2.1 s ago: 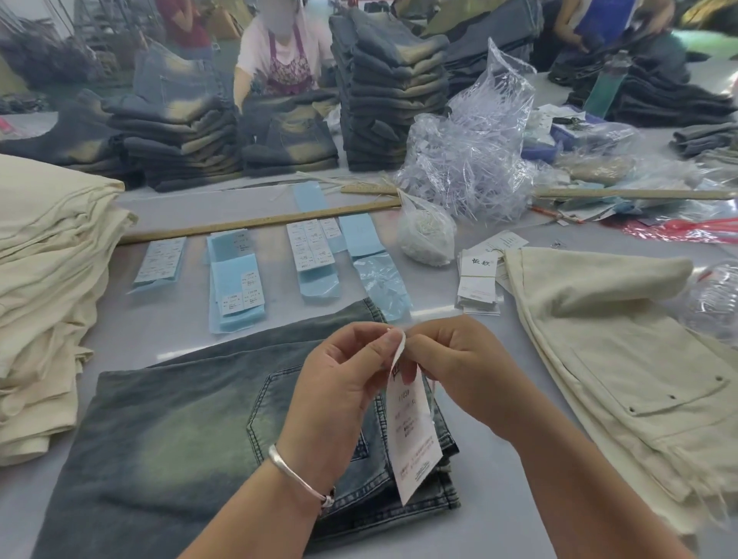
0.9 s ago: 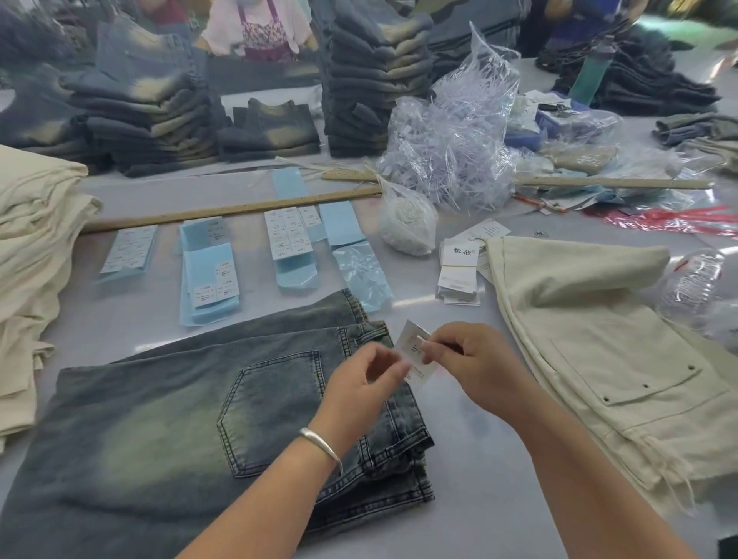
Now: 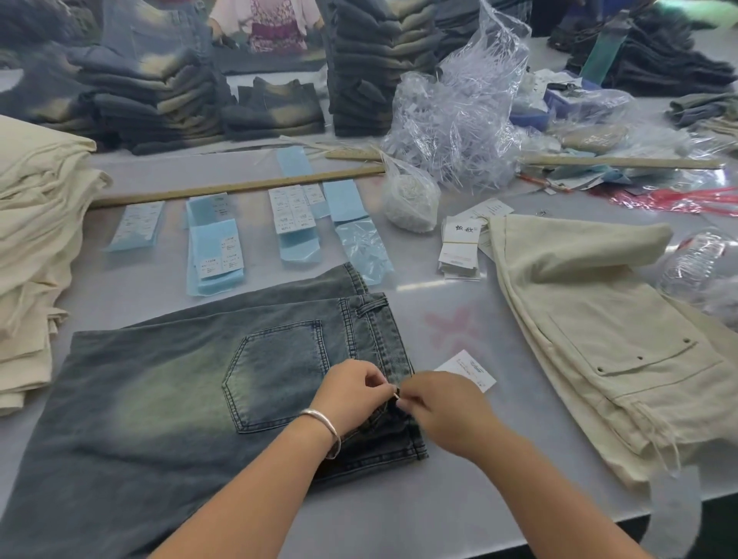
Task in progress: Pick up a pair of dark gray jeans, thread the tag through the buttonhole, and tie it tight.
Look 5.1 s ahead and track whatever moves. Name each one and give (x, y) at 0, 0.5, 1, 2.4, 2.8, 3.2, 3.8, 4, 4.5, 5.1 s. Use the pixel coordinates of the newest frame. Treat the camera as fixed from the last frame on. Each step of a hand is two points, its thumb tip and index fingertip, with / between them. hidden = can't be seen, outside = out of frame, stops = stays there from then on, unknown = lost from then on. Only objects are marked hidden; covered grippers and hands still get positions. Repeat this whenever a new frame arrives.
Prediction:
white paper hang tag with string: (465, 375) (471, 377) (471, 378) (465, 465) (468, 417) (451, 413) (427, 394) (437, 408) (452, 404) (439, 408)
left hand: (394, 385)/(390, 393) (390, 385)/(393, 396) (394, 402)/(393, 396) (371, 363)/(374, 367) (391, 360)/(390, 358) (385, 358)/(386, 356) (396, 356)/(401, 361) (397, 354)/(402, 357) (395, 354)/(402, 357) (403, 358)/(408, 353)
right hand: (397, 389)/(405, 401) (399, 386)/(410, 399) (412, 424)/(418, 421) (439, 379)/(430, 377) (419, 367)/(418, 362) (406, 360)/(408, 355) (417, 350)/(400, 352) (412, 360)/(399, 351) (419, 351)/(414, 345) (417, 360)/(412, 354)

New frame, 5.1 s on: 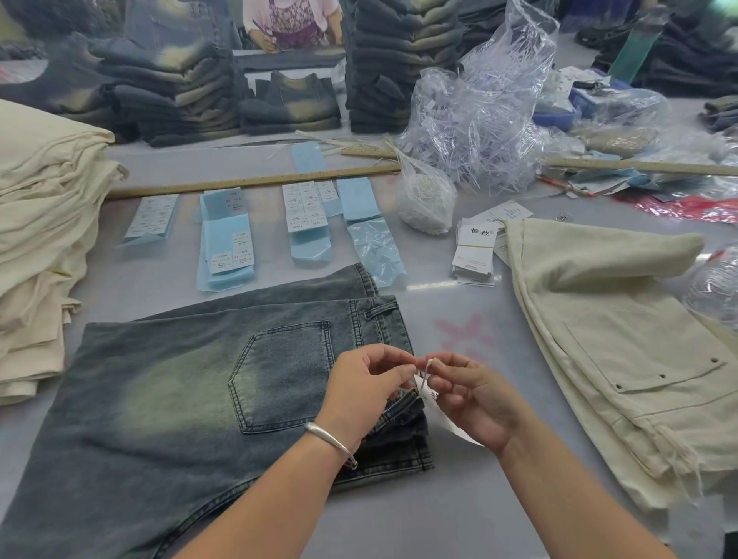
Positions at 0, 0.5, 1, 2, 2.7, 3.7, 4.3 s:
dark gray faded jeans: (227, 392) (227, 392) (227, 392) (227, 392) (227, 392) (192, 396) (627, 225)
white paper hang tag with string: (447, 421) (425, 409) (424, 409) (438, 431) (461, 424) (410, 470) hidden
left hand: (412, 367)/(417, 362) (412, 372)/(400, 359) (408, 369)/(396, 359) (415, 376)/(410, 374) (418, 387)/(417, 380) (143, 405)/(47, 433) (596, 204)/(602, 137)
right hand: (427, 370)/(421, 363) (415, 377)/(412, 369) (414, 377)/(411, 370) (411, 380)/(405, 372) (408, 361)/(407, 358) (340, 391)/(337, 388) (647, 324)/(667, 281)

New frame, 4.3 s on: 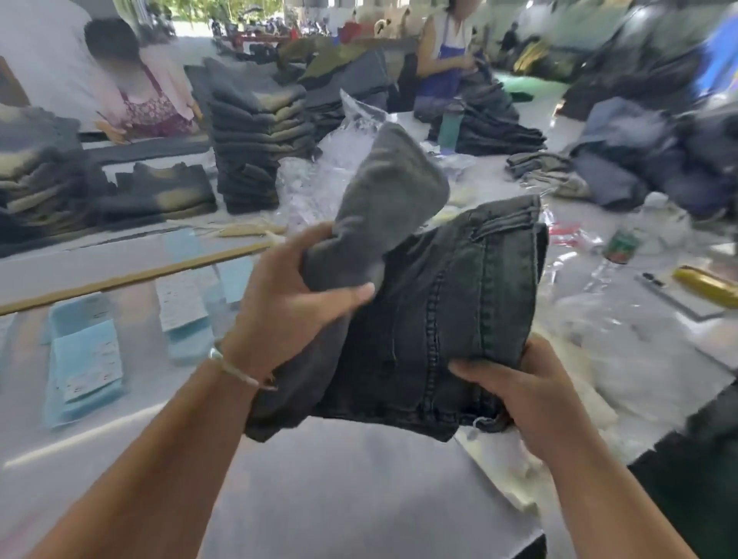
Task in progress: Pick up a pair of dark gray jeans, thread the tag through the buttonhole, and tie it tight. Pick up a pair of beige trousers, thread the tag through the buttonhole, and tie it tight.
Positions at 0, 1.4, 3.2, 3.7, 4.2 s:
dark gray faded jeans: (398, 305) (473, 344) stops
left hand: (376, 293)/(367, 245) (313, 362)/(316, 360) outside unknown
right hand: (449, 366)/(446, 333) (351, 372)/(362, 371) outside unknown

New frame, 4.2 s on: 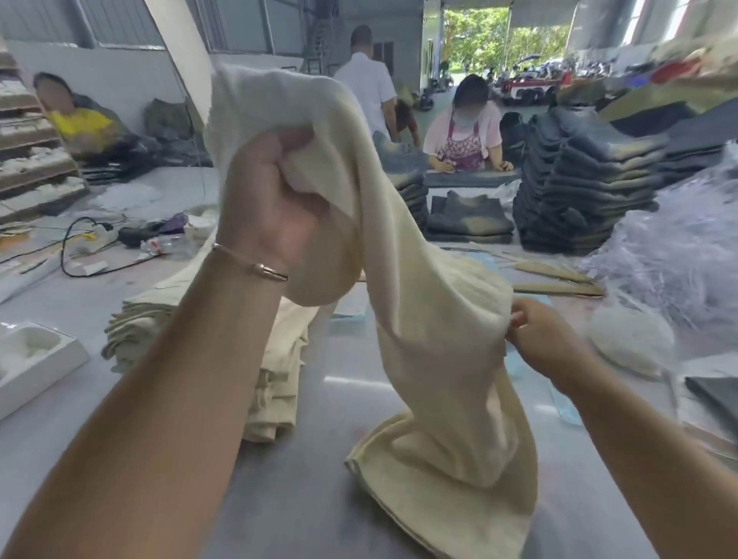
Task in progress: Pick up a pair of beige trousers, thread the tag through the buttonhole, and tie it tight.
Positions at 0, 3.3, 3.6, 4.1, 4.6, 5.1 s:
beige trousers: (432, 317) hidden (614, 522) (626, 525) (519, 505) (471, 483)

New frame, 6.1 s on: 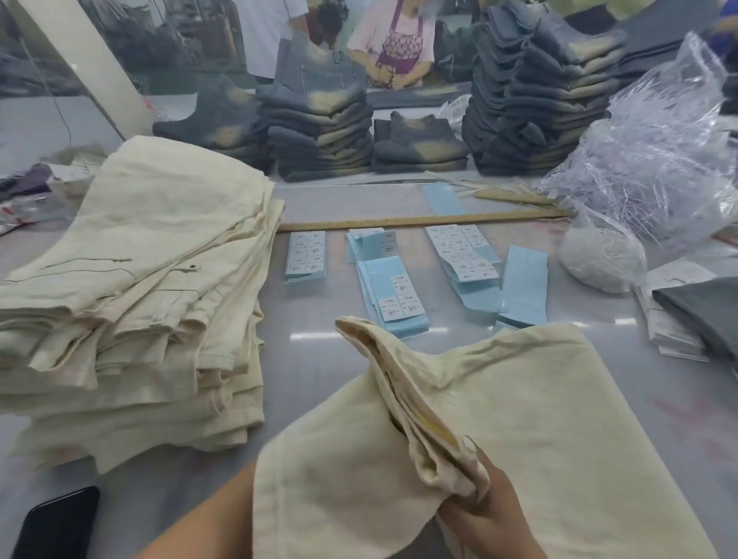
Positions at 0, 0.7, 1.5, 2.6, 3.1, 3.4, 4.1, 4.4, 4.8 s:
beige trousers: (489, 451) (489, 456) (503, 466) (516, 483) (514, 490) (519, 496) (524, 493) stops

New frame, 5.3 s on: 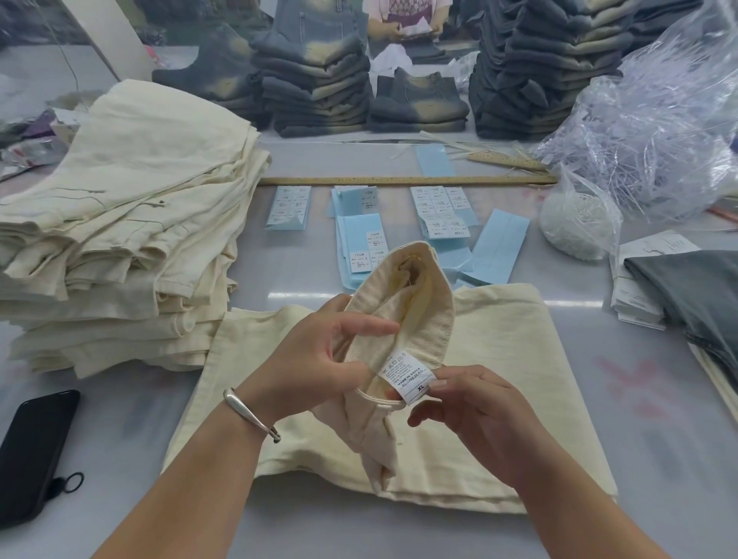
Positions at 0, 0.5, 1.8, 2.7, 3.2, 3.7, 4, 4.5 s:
beige trousers: (407, 401) (404, 396) (404, 368) (400, 344) (391, 367) (413, 337) (416, 324) (420, 317)
translucent blue backing sheet: (469, 283) (469, 283) (469, 283) (462, 322) (459, 307) (498, 249) (490, 253) (525, 215)
folded light blue backing strip: (496, 247) (496, 247) (496, 247) (496, 247) (496, 247) (496, 247) (499, 238) (536, 209)
left hand: (360, 370)/(401, 325) (351, 352)/(361, 343) (461, 326)/(432, 273) (475, 347)/(481, 366) (468, 384)/(471, 408) (456, 322)/(478, 326) (475, 322)/(492, 309) (463, 306)/(477, 286)
right hand: (429, 379)/(390, 385) (405, 359)/(413, 280) (499, 276)/(522, 254) (454, 316)/(496, 299) (466, 318)/(480, 288) (520, 240)/(535, 226) (476, 283)/(480, 263) (538, 204)/(540, 190)

